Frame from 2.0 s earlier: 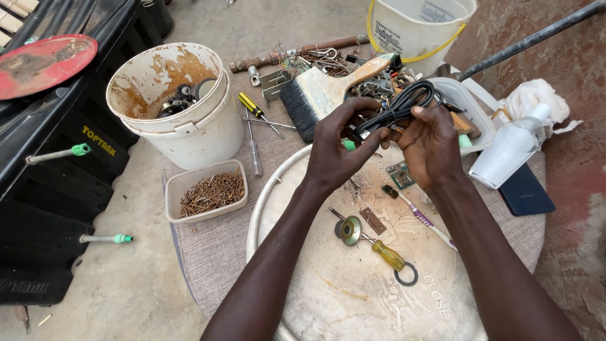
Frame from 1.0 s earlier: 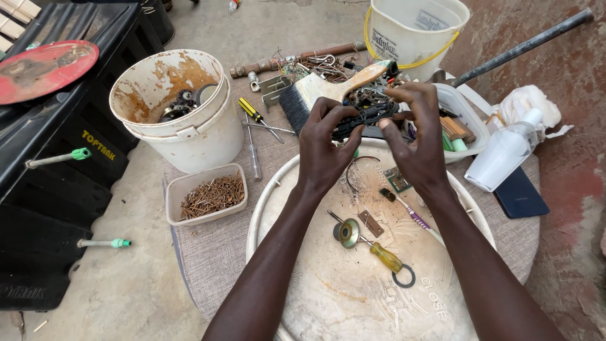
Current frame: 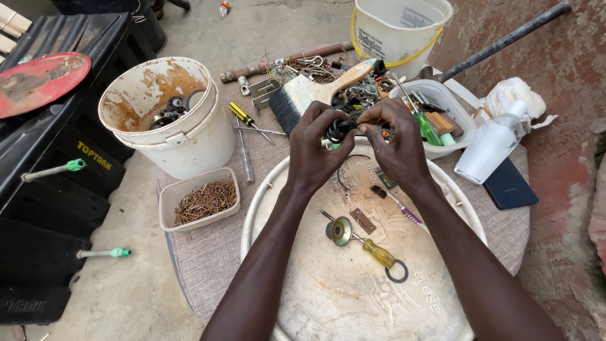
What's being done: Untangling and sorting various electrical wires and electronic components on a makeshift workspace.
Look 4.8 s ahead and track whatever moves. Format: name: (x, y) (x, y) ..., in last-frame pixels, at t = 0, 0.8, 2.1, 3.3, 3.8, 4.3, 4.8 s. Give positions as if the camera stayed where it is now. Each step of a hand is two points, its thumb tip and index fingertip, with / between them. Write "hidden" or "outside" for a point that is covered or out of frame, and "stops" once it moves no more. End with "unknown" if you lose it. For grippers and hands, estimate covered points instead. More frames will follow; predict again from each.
black USB cable: (342, 128) (346, 114) (342, 123) (290, 111) (311, 124) (318, 143) (340, 154)
left hand: (351, 130)/(350, 118) (341, 117)/(349, 107) (339, 120)/(350, 125) (281, 103)/(305, 104) (301, 108)/(331, 103) (314, 132)/(333, 127) (316, 173)/(315, 149)
right hand: (360, 118)/(357, 118) (371, 111)/(354, 130) (357, 130)/(354, 129) (401, 122)/(395, 119) (398, 159)/(386, 149) (350, 166)/(337, 160) (413, 163)/(405, 158)

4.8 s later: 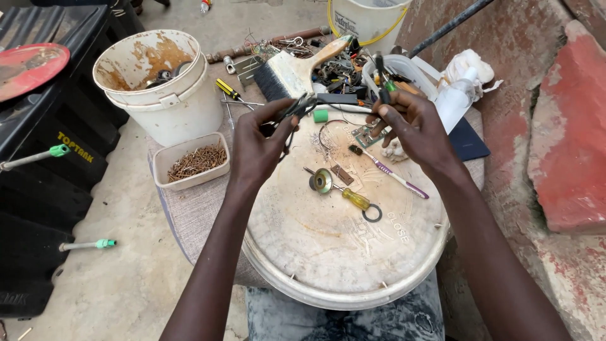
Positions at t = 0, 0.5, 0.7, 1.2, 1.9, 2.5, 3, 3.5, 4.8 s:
black USB cable: (317, 104) (322, 112) (313, 111) (291, 104) (268, 143) (256, 160) (191, 241) outside (395, 44)
dirty white cotton wad: (395, 152) (395, 152) (395, 152) (395, 152) (395, 152) (395, 152) (395, 152) (412, 138) hidden
left hand: (297, 122)/(295, 100) (216, 144)/(215, 124) (233, 138)/(240, 152) (125, 136)/(140, 119) (15, 190)/(10, 179) unknown
right hand: (378, 109)/(372, 108) (426, 96)/(416, 107) (433, 73)/(422, 87) (442, 68)/(434, 74) (532, 91)/(512, 96) (373, 104)/(372, 94) (351, 162)/(342, 130) (414, 145)/(404, 135) outside/(393, 18)

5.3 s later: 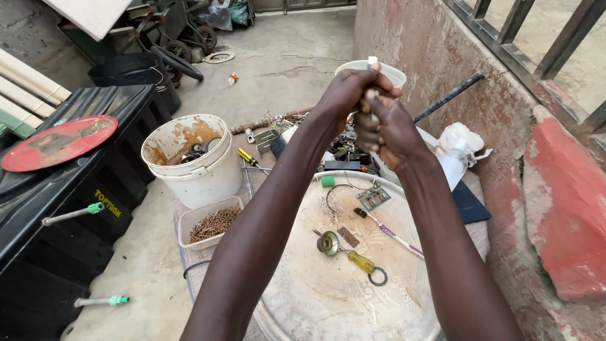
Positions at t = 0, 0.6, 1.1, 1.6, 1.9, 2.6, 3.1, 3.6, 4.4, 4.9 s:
black USB cable: (371, 90) (311, 148) (329, 145) (327, 148) (308, 152) (312, 166) (318, 213) (312, 149) (316, 165) (344, 140)
dirty white cotton wad: hidden hidden (338, 180) (326, 193) (318, 201) (297, 222) (328, 165) hidden hidden (398, 234)
left hand: (381, 67)/(395, 87) (286, 27)/(284, 30) (317, 86)/(343, 101) (282, 58)/(293, 60) (259, 56)/(259, 45) (313, 98)/(337, 109) (328, 61)/(346, 87) (264, 64)/(284, 72) (260, 86)/(274, 86) (341, 166)/(341, 182)
right hand: (367, 90)/(363, 110) (318, 213)/(324, 240) (330, 152)/(334, 176) (342, 183)/(349, 210) (332, 221)/(338, 249) (298, 185)/(299, 207) (319, 124)/(326, 148) (338, 215)/(347, 243) (360, 255)/(364, 281) (377, 205)/(372, 224)

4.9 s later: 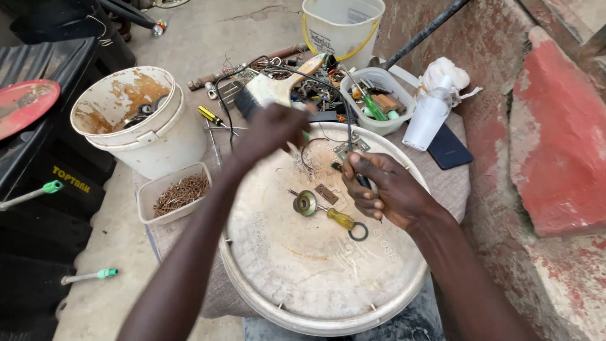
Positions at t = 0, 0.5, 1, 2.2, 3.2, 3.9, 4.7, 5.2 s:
black USB cable: (308, 78) (270, 70) (266, 60) (251, 57) (240, 96) (251, 102) (249, 107) (249, 119)
dirty white cotton wad: (372, 186) (355, 172) (366, 142) (345, 155) (340, 154) (342, 160) (339, 167) (353, 164)
left hand: (309, 112)/(311, 131) (323, 134)/(334, 140) (317, 122)/(329, 140) (327, 118)/(331, 126) (336, 129)/(339, 130) (337, 129)/(341, 133) (327, 126)/(331, 130) (310, 119)/(319, 122)
right hand: (350, 154)/(345, 176) (348, 142)/(321, 160) (367, 125)/(349, 134) (341, 132)/(337, 154) (342, 149)/(342, 162) (345, 149)/(331, 164) (343, 159)/(334, 167) (354, 155)/(350, 159)

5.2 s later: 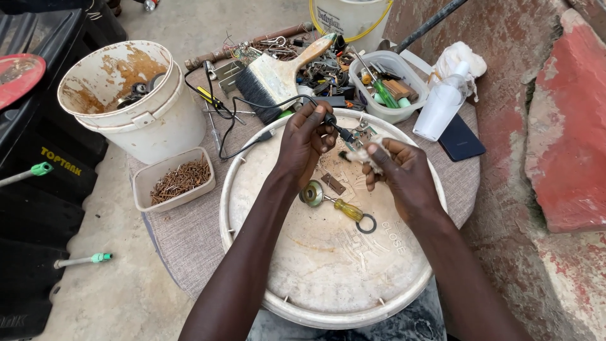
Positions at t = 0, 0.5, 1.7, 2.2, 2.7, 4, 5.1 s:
black USB cable: (256, 104) (240, 111) (269, 116) (307, 111) (260, 139) (266, 137) (273, 142)
dirty white cotton wad: (366, 156) (350, 161) (410, 127) (369, 118) (343, 95) (341, 89) (360, 93)
left hand: (322, 106)/(331, 110) (328, 109)/(341, 113) (246, 140)/(256, 151) (294, 110)/(290, 106) (332, 112)/(331, 98) (312, 103)/(330, 106) (305, 104)/(322, 107)
right hand: (368, 147)/(363, 151) (351, 155)/(346, 158) (408, 129)/(404, 125) (372, 121)/(364, 112) (334, 96)/(335, 87) (326, 91)/(331, 82) (377, 131)/(374, 132)

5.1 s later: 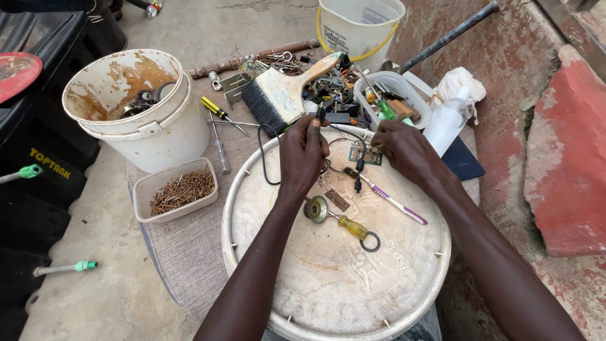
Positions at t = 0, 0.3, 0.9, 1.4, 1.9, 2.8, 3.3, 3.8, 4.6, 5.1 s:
black USB cable: (279, 156) (279, 156) (276, 156) (279, 156) (318, 165) (315, 179) (305, 177) stops
dirty white cotton wad: (367, 113) (372, 114) (329, 120) (331, 120) (352, 127) (407, 175) (412, 181) (412, 179) (366, 123) (344, 134)
left hand: (314, 121)/(330, 125) (317, 121)/(333, 122) (318, 124)/(333, 120) (318, 123)/(326, 113) (313, 118)/(327, 105) (329, 169)/(331, 158) (335, 115)/(340, 115) (331, 119)/(338, 120) (350, 127)/(351, 126) (341, 114)/(344, 112)
right hand: (380, 149)/(376, 150) (369, 118)/(361, 111) (327, 117)/(320, 113) (329, 118)/(326, 112) (352, 126)/(346, 120) (407, 176)/(404, 170) (408, 180)/(404, 175) (407, 181)/(402, 175) (362, 125)/(359, 110) (330, 139)/(323, 139)

